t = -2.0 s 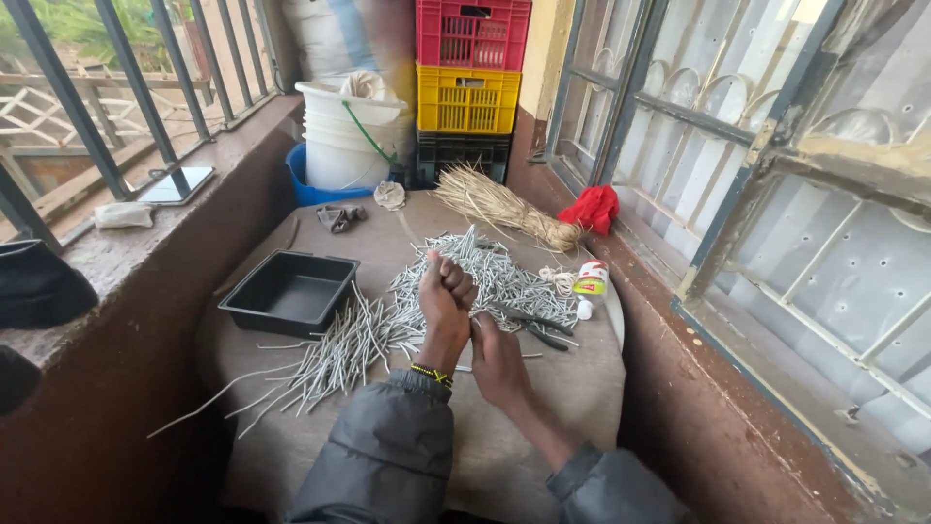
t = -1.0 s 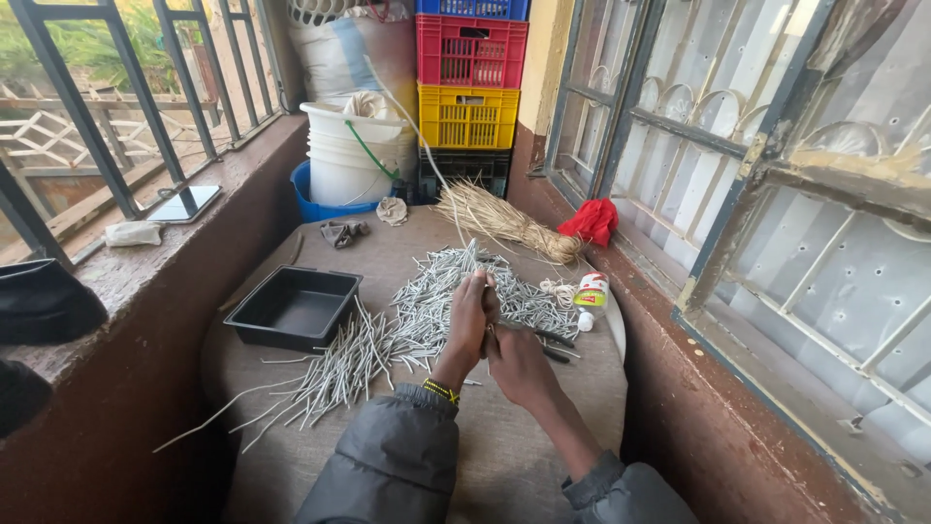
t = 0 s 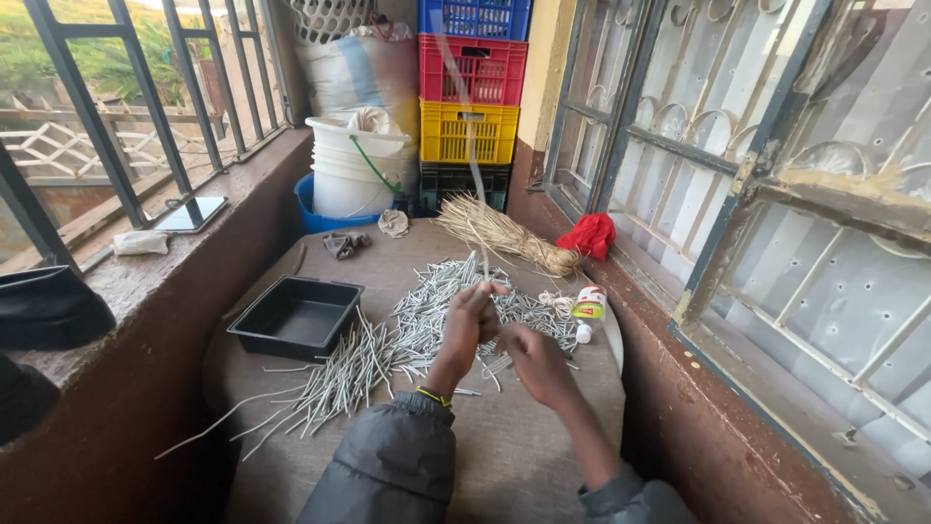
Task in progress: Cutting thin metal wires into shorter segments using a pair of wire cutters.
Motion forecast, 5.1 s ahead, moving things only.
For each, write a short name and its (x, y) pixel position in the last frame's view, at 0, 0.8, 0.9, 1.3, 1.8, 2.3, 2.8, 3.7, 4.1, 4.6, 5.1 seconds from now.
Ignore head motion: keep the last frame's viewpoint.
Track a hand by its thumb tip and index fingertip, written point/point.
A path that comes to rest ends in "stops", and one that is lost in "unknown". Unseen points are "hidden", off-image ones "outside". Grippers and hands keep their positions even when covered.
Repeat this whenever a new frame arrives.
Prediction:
long grey metal wire: (477, 178) (443, 172) (440, 171) (399, 258) (418, 225) (439, 221) (416, 212) (489, 239) (503, 218) (508, 229) (492, 198)
left hand: (486, 283)/(504, 289) (463, 274)/(476, 291) (465, 276)/(475, 298) (430, 282)/(443, 297) (453, 274)/(468, 290) (454, 273)/(462, 306) (452, 270)/(463, 301) (497, 290)/(516, 290) (503, 293)/(519, 297) (508, 297)/(528, 297) (490, 294)/(508, 287)
right hand: (507, 334)/(500, 345) (472, 366)/(465, 379) (474, 368)/(473, 380) (485, 354)/(479, 373) (480, 341)/(477, 369) (478, 346)/(472, 377) (497, 337)/(481, 357) (474, 368)/(481, 366) (470, 375)/(483, 376) (475, 372)/(483, 349) (476, 389)/(479, 356)

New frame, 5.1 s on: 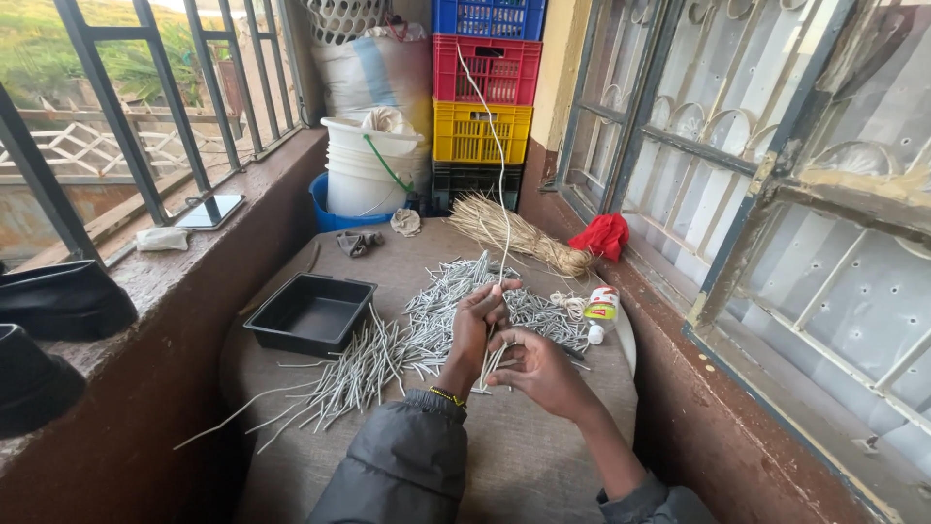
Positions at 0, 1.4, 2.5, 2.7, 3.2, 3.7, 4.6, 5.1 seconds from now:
long grey metal wire: (502, 194) (422, 224) (457, 198) (517, 197) (537, 254) (431, 196) (427, 225) (431, 227)
left hand: (499, 289)/(517, 283) (466, 272)/(474, 315) (510, 280)/(488, 321) (546, 304)/(508, 333) (524, 301)/(519, 331) (472, 269)/(476, 307) (467, 270)/(460, 300) (462, 273)/(463, 301)
right hand: (484, 383)/(488, 351) (512, 368)/(522, 380) (513, 364)/(514, 374) (498, 393)/(508, 404) (508, 368)/(503, 374) (493, 363)/(483, 378) (486, 360)/(489, 386) (489, 351)/(482, 383)

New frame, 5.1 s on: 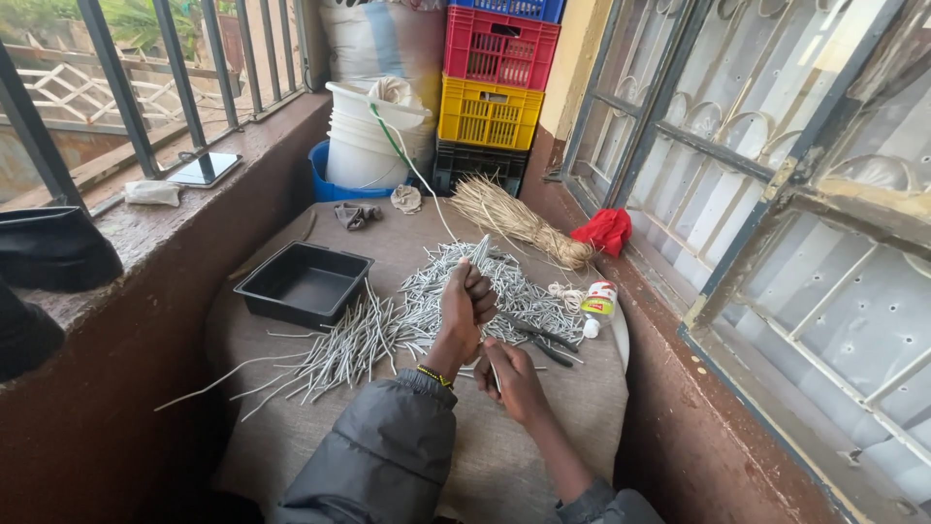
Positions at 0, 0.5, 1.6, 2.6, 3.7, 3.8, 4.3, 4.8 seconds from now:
long grey metal wire: (438, 207) (508, 187) (457, 164) (442, 222) (463, 167) (466, 160) (423, 184) (525, 169)
left hand: (466, 257)/(465, 286) (508, 277)/(512, 307) (485, 257)/(475, 284) (447, 251)/(457, 287) (513, 284)/(492, 298) (514, 285)/(495, 303) (493, 272)/(473, 289) (527, 281)/(496, 299)
right hand: (488, 339)/(478, 370) (489, 355)/(491, 378) (479, 368)/(481, 375) (484, 354)/(480, 357) (498, 349)/(503, 351) (500, 349)/(506, 353) (497, 336)/(501, 336) (503, 364)/(511, 371)

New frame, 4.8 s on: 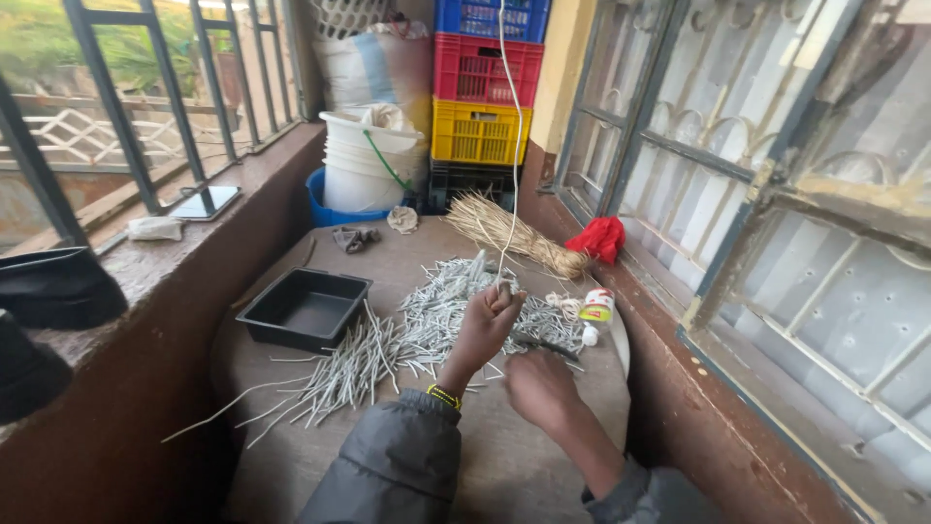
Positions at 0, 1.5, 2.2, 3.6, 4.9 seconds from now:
long grey metal wire: (516, 185) (459, 169) (466, 164) (425, 224) (417, 197)
left hand: (524, 292)/(494, 311) (486, 273)/(497, 299) (486, 274)/(499, 307) (455, 270)/(465, 299) (463, 281)/(484, 310)
right hand: (505, 376)/(514, 383) (482, 374)/(483, 388) (488, 381)/(488, 391) (496, 371)/(489, 374) (492, 381)/(498, 383)

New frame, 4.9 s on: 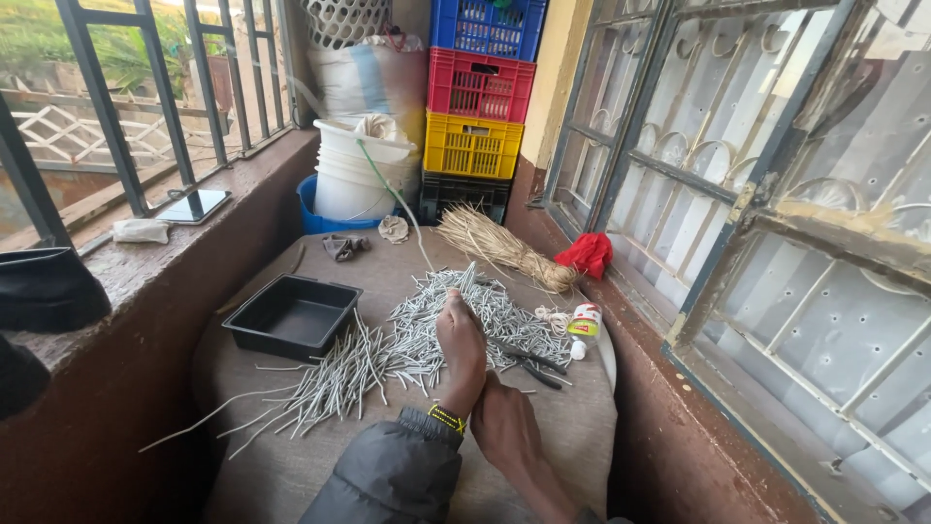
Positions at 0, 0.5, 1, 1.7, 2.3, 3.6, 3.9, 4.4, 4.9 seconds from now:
long grey metal wire: (406, 208) (419, 201) (426, 223) (472, 207) (491, 256) (485, 212) (493, 205) (527, 226) (560, 256)
dark-handled wire cutters: (529, 364) (529, 364) (529, 364) (529, 364) (531, 359) (504, 321) (518, 334) (512, 346) (503, 350)
left hand: (451, 293)/(471, 322) (463, 286)/(471, 320) (471, 283)/(475, 317) (485, 291)/(505, 299) (465, 315)/(468, 313) (452, 304)/(480, 317) (457, 310)/(475, 320) (477, 323)/(485, 330) (485, 343)/(481, 349)
right hand: (479, 393)/(484, 396) (487, 380)/(486, 403) (506, 376)/(501, 400) (473, 374)/(466, 397) (541, 350)/(532, 342) (514, 322)/(515, 327) (529, 335)/(532, 335) (521, 360)/(506, 354) (505, 355)/(499, 345)

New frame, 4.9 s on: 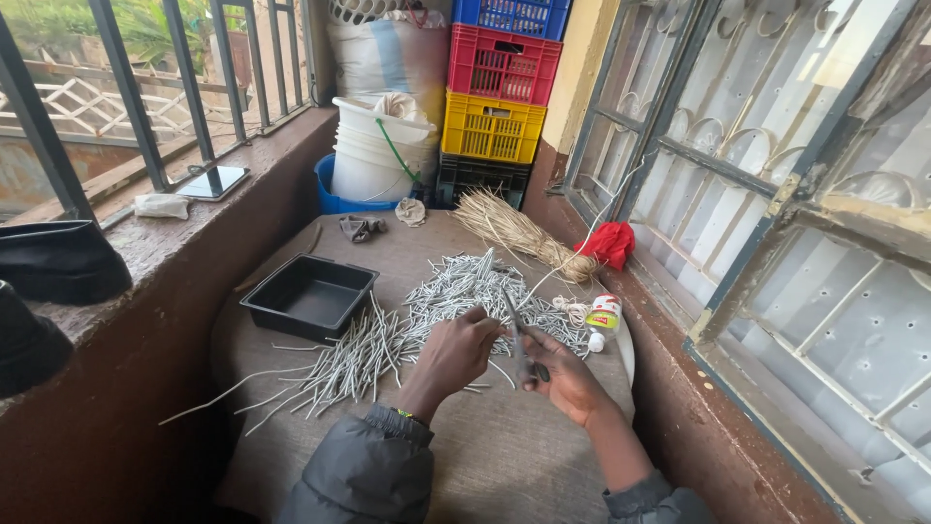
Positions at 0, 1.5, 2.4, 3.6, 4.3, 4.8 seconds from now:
long grey metal wire: (583, 243) (574, 264) (524, 262) (539, 268) stops
dark-handled wire cutters: (519, 338) (518, 337) (508, 316) (490, 338) stops
short grey wire segment: hidden hidden (458, 354) (431, 354) stops
left hand: (502, 331)/(497, 336) (471, 339)/(473, 337) (487, 355)/(485, 326) (466, 319)/(472, 367) stops
right hand: (521, 343)/(515, 332) (518, 356)/(502, 340) (512, 325)/(495, 314) (492, 342)/(480, 350) (482, 337)/(475, 354) (479, 339)/(484, 364)

